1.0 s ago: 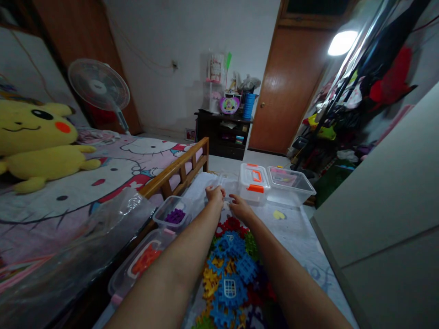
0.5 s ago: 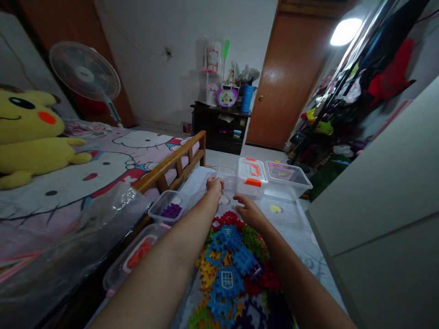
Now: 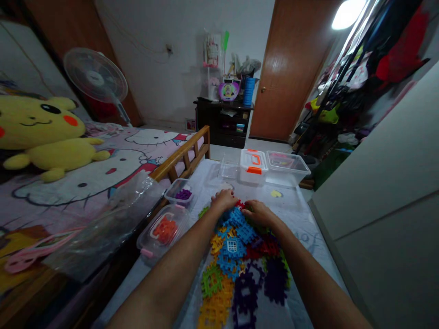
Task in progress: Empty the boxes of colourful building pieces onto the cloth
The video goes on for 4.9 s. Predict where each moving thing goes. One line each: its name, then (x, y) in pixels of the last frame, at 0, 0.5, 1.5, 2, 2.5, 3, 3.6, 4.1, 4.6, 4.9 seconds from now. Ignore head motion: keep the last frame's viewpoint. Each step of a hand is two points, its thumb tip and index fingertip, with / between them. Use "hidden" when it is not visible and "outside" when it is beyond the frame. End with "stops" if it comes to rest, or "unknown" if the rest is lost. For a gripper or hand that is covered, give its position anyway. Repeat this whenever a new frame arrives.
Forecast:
clear box with pink clips: (163, 234) (163, 234) (163, 234) (163, 234) (175, 227) (197, 240) (190, 248) (203, 251) stops
clear plastic lid: (163, 228) (163, 228) (163, 228) (163, 228) (175, 222) (198, 235) (189, 241) (203, 246) stops
bunch of orange building pieces: (165, 229) (165, 229) (165, 229) (165, 229) (179, 235) (195, 240) (193, 242) (206, 249) (208, 251) (204, 253)
right hand: (243, 211)/(243, 206) (250, 224)/(250, 216) (247, 244)/(237, 228) (245, 241)/(239, 234) (239, 241)/(233, 231) (228, 238)/(220, 230) (208, 219)/(208, 226) (225, 227)/(223, 234) (230, 231)/(228, 242) (230, 231)/(226, 238)

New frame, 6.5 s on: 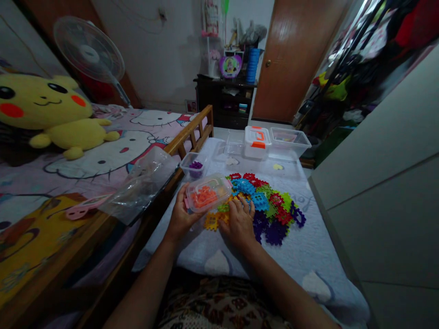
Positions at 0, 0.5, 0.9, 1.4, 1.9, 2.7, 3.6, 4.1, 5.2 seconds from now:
clear box with pink clips: (207, 196) (221, 205) (231, 213) (235, 213) (233, 218) (232, 221) (231, 221) (232, 221) (221, 212)
clear plastic lid: (208, 192) (222, 200) (232, 209) (235, 209) (234, 214) (233, 217) (231, 218) (233, 218) (224, 209)
bunch of orange building pieces: (204, 196) (215, 204) (234, 216) (238, 216) (237, 223) (235, 225) (234, 225) (236, 226) (225, 219)
left hand: (207, 209)/(189, 184) (218, 220)/(204, 184) (227, 230)/(218, 188) (230, 230)/(224, 190) (230, 236)/(224, 194) (226, 237)/(224, 196) (225, 236)/(224, 197) (227, 237)/(227, 198) (218, 227)/(216, 191)
right hand: (220, 218)/(226, 204) (247, 201)/(243, 196) (243, 203)/(238, 201) (248, 205)/(243, 203) (247, 208)/(245, 208) (244, 208)/(241, 210) (243, 209)/(239, 210) (246, 212)/(241, 210) (229, 209)/(232, 215)

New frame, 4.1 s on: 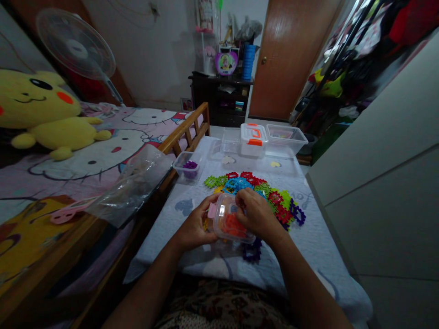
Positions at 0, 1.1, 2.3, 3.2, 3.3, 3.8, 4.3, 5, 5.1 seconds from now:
clear box with pink clips: (229, 220) (217, 211) (224, 188) (225, 179) (226, 179) (191, 185) (206, 200) stops
clear plastic lid: (230, 217) (220, 208) (262, 203) (265, 197) (263, 196) (265, 196) (255, 199) stops
bunch of orange building pieces: (233, 225) (222, 218) (226, 195) (240, 194) (235, 192) stops
left hand: (224, 237)/(224, 196) (214, 227)/(212, 189) (227, 180)/(224, 168) (232, 175)/(221, 157) (233, 179)/(221, 156) (188, 180)/(189, 173) (189, 189)/(199, 181) (185, 190)/(203, 189) (187, 191)/(205, 190)
right hand: (243, 210)/(239, 208) (226, 208)/(229, 214) (263, 186)/(256, 191) (267, 183)/(266, 193) (267, 183)/(266, 192) (265, 182)/(262, 187) (258, 193)/(257, 188) (263, 196)/(265, 198) (265, 194)/(265, 200)

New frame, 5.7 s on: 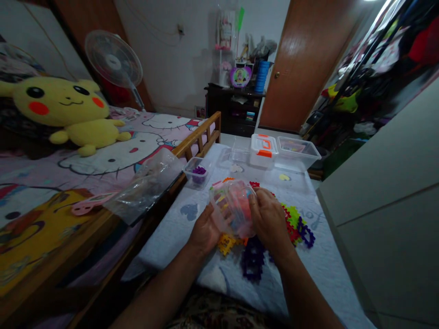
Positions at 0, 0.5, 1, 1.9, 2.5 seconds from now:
clear plastic lid: (238, 206) (237, 207) (233, 204) (234, 201) (237, 197)
right hand: (251, 194)/(247, 201) (240, 204)/(242, 194) (248, 207)/(259, 190) (248, 209)/(257, 196) (252, 198)/(260, 183)

